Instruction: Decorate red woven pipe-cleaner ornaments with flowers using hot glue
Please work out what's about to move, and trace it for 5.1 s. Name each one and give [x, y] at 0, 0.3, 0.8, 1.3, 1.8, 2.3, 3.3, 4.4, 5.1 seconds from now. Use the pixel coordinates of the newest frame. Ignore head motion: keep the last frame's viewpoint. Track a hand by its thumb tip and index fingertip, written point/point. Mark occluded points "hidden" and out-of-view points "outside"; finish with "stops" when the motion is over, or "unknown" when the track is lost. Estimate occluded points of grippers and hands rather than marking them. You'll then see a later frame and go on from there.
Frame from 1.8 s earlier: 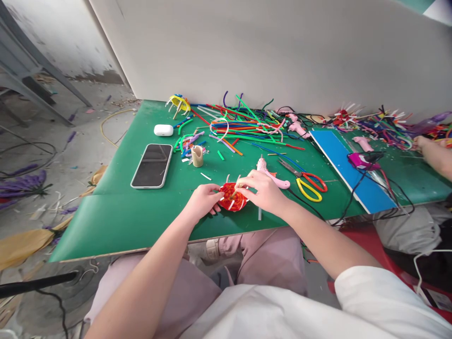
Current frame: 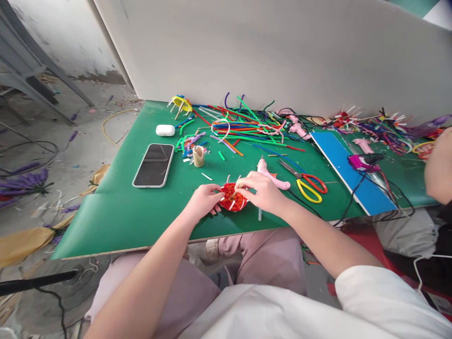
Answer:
red woven pipe-cleaner ornament on a stick: [232, 198] [232, 198] [232, 197] [235, 193] [236, 182] [228, 178] [214, 171] [212, 175] [213, 175]
left hand: [228, 194]/[226, 194] [227, 194]/[226, 194] [228, 194]/[226, 193] [229, 191]/[228, 190] [221, 180]/[228, 176] [213, 178]/[218, 173] [205, 180]/[211, 162] [210, 177]/[209, 169] [212, 179]/[210, 171]
right hand: [238, 189]/[236, 191] [238, 189]/[236, 191] [238, 189]/[237, 191] [245, 187]/[242, 187] [259, 190]/[256, 186] [253, 193]/[251, 188] [221, 200]/[215, 199] [226, 192]/[220, 183] [229, 188]/[222, 181]

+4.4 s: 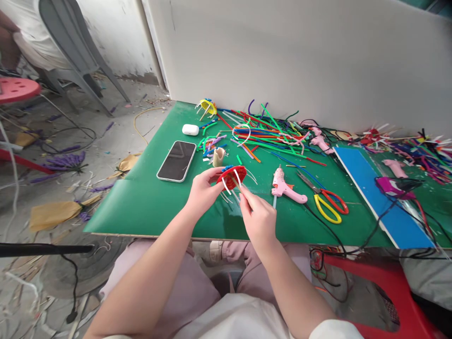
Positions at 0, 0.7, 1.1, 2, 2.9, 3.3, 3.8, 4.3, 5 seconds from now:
red woven pipe-cleaner ornament on a stick: [232, 177] [233, 177] [230, 175] [231, 178] [235, 172] [225, 177] [226, 178] [227, 178] [258, 170]
left hand: [230, 179]/[229, 171] [231, 181]/[230, 173] [224, 181]/[228, 169] [223, 185]/[234, 169] [220, 176]/[226, 160] [211, 162]/[224, 165] [216, 164]/[224, 168] [218, 164]/[226, 169] [232, 188]/[231, 191]
right hand: [244, 196]/[239, 187] [247, 193]/[241, 184] [241, 194]/[239, 186] [234, 198]/[229, 199] [238, 193]/[228, 195] [236, 195]/[224, 197] [236, 194]/[224, 195] [236, 193]/[224, 195] [255, 187]/[244, 193]

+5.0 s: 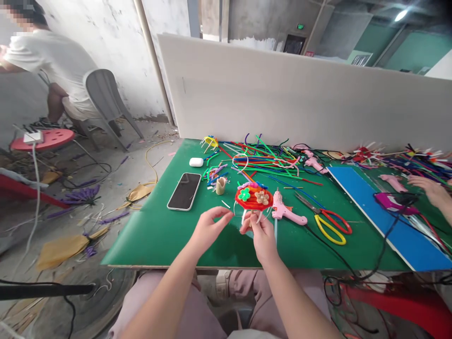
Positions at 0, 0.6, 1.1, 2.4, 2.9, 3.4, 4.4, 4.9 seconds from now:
red woven pipe-cleaner ornament on a stick: [254, 198] [236, 201] [202, 154] hidden hidden [201, 137] stops
left hand: [233, 214]/[233, 218] [243, 220]/[244, 220] [206, 168]/[204, 170] unknown
right hand: [252, 213]/[244, 219] [242, 218]/[233, 224] [262, 211]/[251, 215] unknown

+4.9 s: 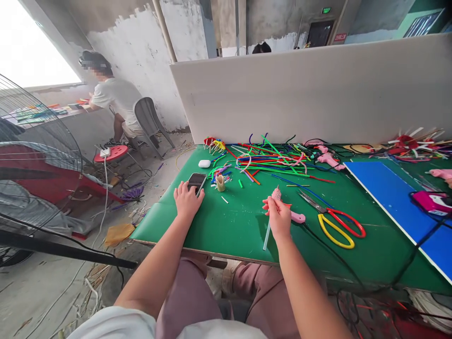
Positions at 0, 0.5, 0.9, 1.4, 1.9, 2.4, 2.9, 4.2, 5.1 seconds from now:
small spool of twine: [220, 183] [219, 183] [218, 182] [226, 160] [231, 157] [238, 156] [238, 156] [203, 144] [217, 148]
left hand: [202, 190]/[197, 187] [221, 191]/[214, 177] [225, 185]/[214, 170] [231, 163]/[222, 147] [234, 161]/[229, 146] [243, 162]/[238, 154] [269, 192]/[268, 198] [208, 147]/[201, 140] [222, 152]/[214, 140]
right hand: [269, 197]/[263, 202] [262, 201]/[262, 199] [261, 204]/[264, 200] [263, 202]/[265, 200] [273, 198]/[273, 196] [277, 197]/[279, 192] [272, 198]/[270, 192] [263, 198]/[258, 198] [261, 199]/[256, 198]

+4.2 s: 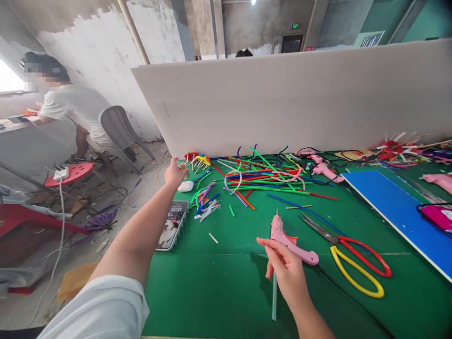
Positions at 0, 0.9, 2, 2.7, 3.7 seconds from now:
small spool of twine: [182, 166] [200, 169] [208, 167] stops
left hand: [189, 167]/[180, 159] [207, 172]/[196, 158] [213, 166]/[207, 156] [252, 187]/[250, 181] unknown

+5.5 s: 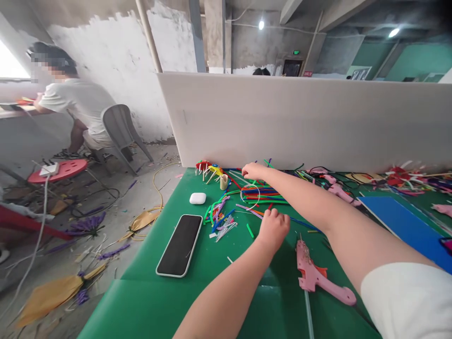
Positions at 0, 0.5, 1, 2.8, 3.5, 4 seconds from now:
long white pipe cleaner: hidden hidden hidden hidden [286, 203] [328, 160]
short white pipe cleaner: hidden hidden hidden [269, 217] [274, 217] [321, 171]
left hand: [284, 222]/[283, 222] [294, 230]/[293, 233] [296, 231]/[294, 231] [269, 223]/[260, 217] [279, 216]/[272, 212] [305, 229]/[301, 226]

